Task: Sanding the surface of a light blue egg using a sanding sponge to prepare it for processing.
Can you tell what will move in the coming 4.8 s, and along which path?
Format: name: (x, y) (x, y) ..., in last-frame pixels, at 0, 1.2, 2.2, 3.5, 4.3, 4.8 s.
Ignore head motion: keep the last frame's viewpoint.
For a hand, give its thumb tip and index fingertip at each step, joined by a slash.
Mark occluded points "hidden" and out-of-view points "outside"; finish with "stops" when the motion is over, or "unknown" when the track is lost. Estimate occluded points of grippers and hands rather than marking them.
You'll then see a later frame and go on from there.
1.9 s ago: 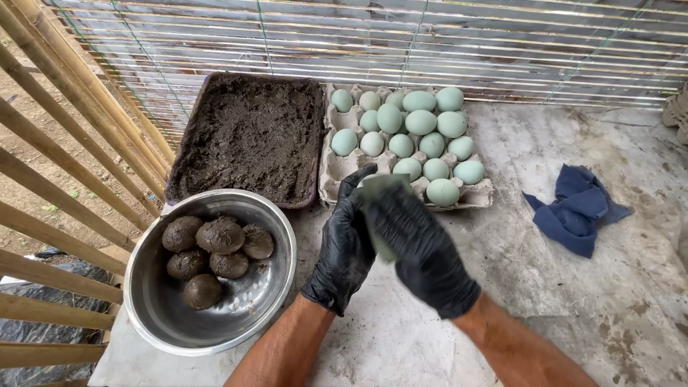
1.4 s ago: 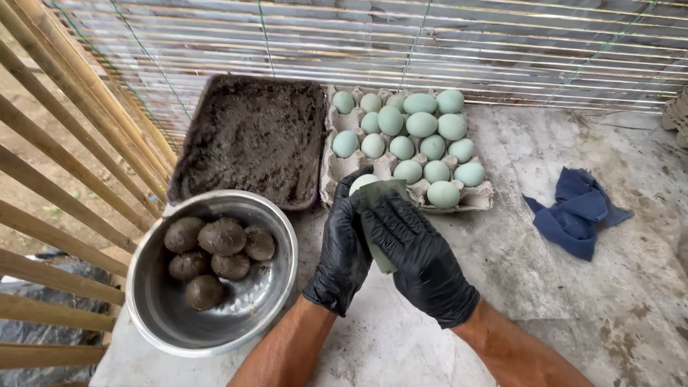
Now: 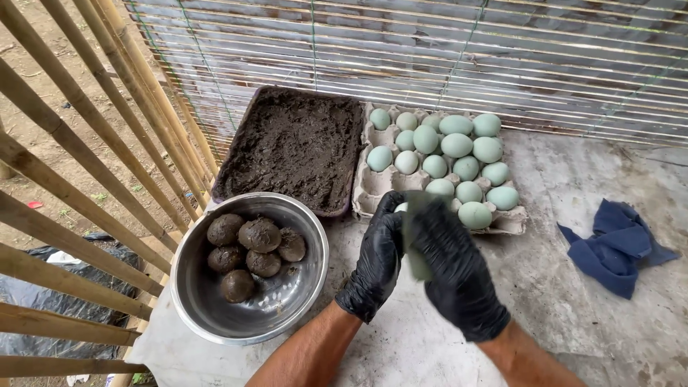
light blue egg: (404, 215) (408, 214) (398, 221) (405, 209) (427, 236) (407, 206)
green sandpaper sheet: (425, 231) (434, 214) (424, 236) (421, 237) (440, 233) (410, 245)
left hand: (386, 223)/(430, 213) (394, 192)/(414, 194) (388, 189)/(419, 194) (389, 197)/(414, 189) (428, 208)/(438, 205) (393, 192)/(422, 200)
right hand: (427, 250)/(416, 222) (424, 240)/(417, 201) (417, 272)/(407, 237) (425, 264)/(411, 220) (427, 256)/(425, 213) (390, 273)/(386, 236)

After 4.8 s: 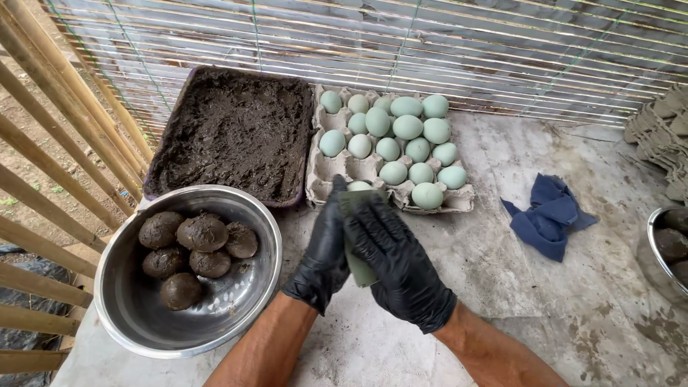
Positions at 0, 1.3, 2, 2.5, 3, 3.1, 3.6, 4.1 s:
light blue egg: (359, 191) (358, 189) (357, 200) (364, 201) (363, 204) (363, 206) (359, 205) (382, 191)
green sandpaper sheet: (363, 231) (370, 226) (386, 210) (388, 212) (424, 190) (416, 197) (386, 231) (391, 225)
left hand: (345, 178)/(375, 184) (364, 165)/(391, 177) (360, 160)/(382, 172) (357, 171)/(380, 170) (343, 183)/(365, 181) (337, 181)/(363, 181) (342, 179)/(370, 190) (366, 181)/(399, 182)
right hand: (346, 261)/(339, 224) (350, 261)/(344, 220) (378, 237)/(367, 198) (389, 241)/(370, 203) (417, 210)/(418, 170) (410, 217)/(410, 175) (377, 265)/(368, 228) (390, 264)/(368, 226)

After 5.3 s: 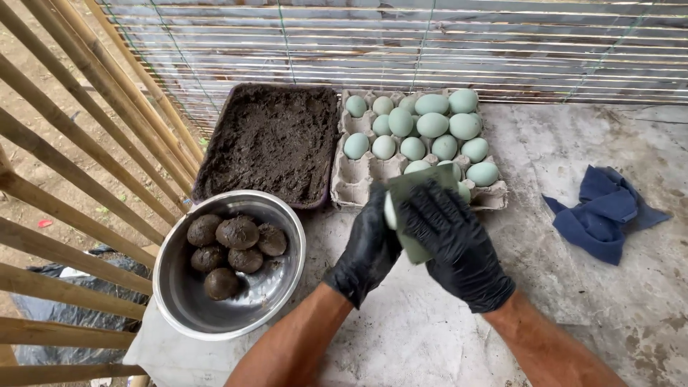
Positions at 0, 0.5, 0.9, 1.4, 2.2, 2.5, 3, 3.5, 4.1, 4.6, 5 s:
light blue egg: (392, 210) (393, 186) (385, 184) (392, 198) (393, 185) (392, 186) (388, 191) (402, 203) (413, 217) (394, 195) (392, 211)
green sandpaper sheet: (423, 210) (414, 214) (419, 209) (412, 218) (407, 221) (402, 225) (427, 209) (463, 195) (419, 215) (408, 232) (416, 222)
left hand: (380, 176)/(410, 183) (379, 172)/(407, 180) (378, 160)/(415, 166) (381, 171)/(404, 168) (379, 169)/(410, 168) (385, 176)/(409, 175) (373, 170)/(394, 170) (386, 177)/(402, 184) (404, 194)/(415, 201) (377, 160)/(409, 172) (362, 171)/(394, 189)
right hand: (425, 248)/(400, 210) (431, 244)/(396, 214) (423, 244)/(391, 212) (394, 237)/(394, 199) (402, 240)/(391, 214) (399, 248)/(384, 223) (422, 218)/(412, 183) (501, 198)/(488, 185) (417, 231)/(410, 191) (399, 255)/(386, 226) (414, 237)/(410, 206)

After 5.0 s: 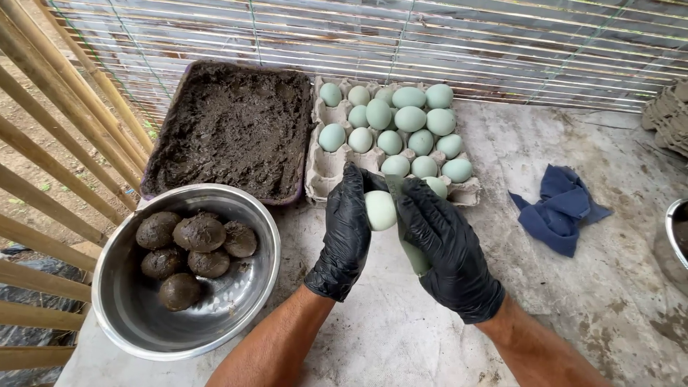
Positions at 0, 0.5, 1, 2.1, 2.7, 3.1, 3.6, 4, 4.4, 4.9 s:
light blue egg: (380, 210) (369, 207) (367, 200) (367, 196) (366, 202) (360, 203) (365, 208) (362, 205) (365, 203) (379, 192)
green sandpaper sheet: (407, 223) (404, 230) (407, 222) (410, 220) (435, 202) (417, 219) (411, 215) (418, 207) (441, 199) (401, 226)
left hand: (348, 167)/(381, 186) (337, 164)/(367, 183) (339, 163)/(357, 184) (336, 157)/(362, 181) (336, 166)/(362, 179) (342, 170)/(357, 179) (359, 174)/(377, 181) (354, 173)/(368, 182) (355, 172)/(368, 184) (361, 171)/(386, 188)
right hand: (404, 238)/(402, 206) (397, 256)/(386, 236) (408, 239)/(373, 232) (396, 240)/(370, 229) (431, 227)/(394, 200) (412, 249)/(394, 216) (408, 233)/(381, 214) (409, 238)/(379, 214) (441, 224)/(423, 185) (403, 253)/(373, 216)

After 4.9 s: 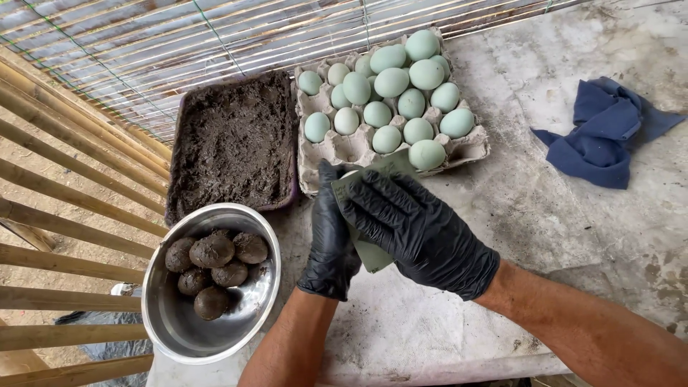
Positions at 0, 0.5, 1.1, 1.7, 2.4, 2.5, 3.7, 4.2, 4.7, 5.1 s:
light blue egg: (349, 177) (346, 181) (343, 185) (334, 187) (357, 187) (351, 177) (339, 188) (347, 187) (349, 189) (345, 177)
green sandpaper sheet: (377, 207) (376, 205) (383, 200) (420, 166) (399, 186) (376, 211) (393, 190) (399, 187) (387, 195) (379, 194)
left hand: (323, 162)/(357, 171) (321, 155)/(347, 161) (323, 153)/(350, 164) (314, 152)/(339, 167) (334, 154)/(355, 164) (331, 152)/(367, 164) (328, 156)/(338, 177) (324, 158)/(339, 164) (325, 157)/(345, 165) (326, 146)/(351, 150)
right hand: (388, 234)/(341, 206) (392, 217)/(354, 196) (392, 217)/(349, 209) (421, 194)/(375, 164) (402, 209)/(368, 175) (387, 237)/(343, 219) (402, 216)/(354, 196) (408, 220)/(360, 189) (398, 213)/(357, 199) (385, 217)/(369, 178)

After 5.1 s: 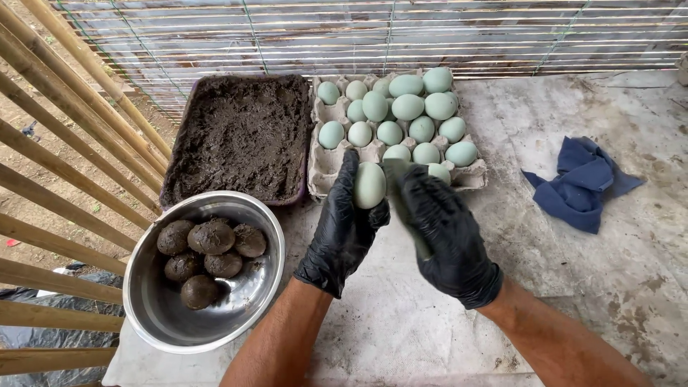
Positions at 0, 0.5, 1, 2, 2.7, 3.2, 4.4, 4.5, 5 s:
light blue egg: (370, 185) (386, 198) (371, 185) (376, 192) (369, 180) (376, 185) (375, 176) (375, 179) (374, 173)
green sandpaper sheet: (404, 204) (397, 198) (398, 201) (414, 178) (394, 192) (405, 189) (394, 190) (414, 180) (411, 178)
left hand: (358, 153)/(378, 161) (390, 169)/(390, 182) (370, 169)/(383, 165) (371, 167)/(386, 163) (373, 168)/(385, 157) (379, 173)/(389, 158) (372, 153)/(389, 147) (370, 154)/(389, 148) (362, 152)/(382, 151)
right hand: (406, 227)/(399, 188) (396, 222)/(393, 175) (382, 244)/(360, 217) (399, 216)/(384, 185) (388, 237)/(356, 216) (405, 224)/(374, 199) (392, 230)/(364, 206) (406, 213)/(387, 181) (416, 219)/(378, 197)

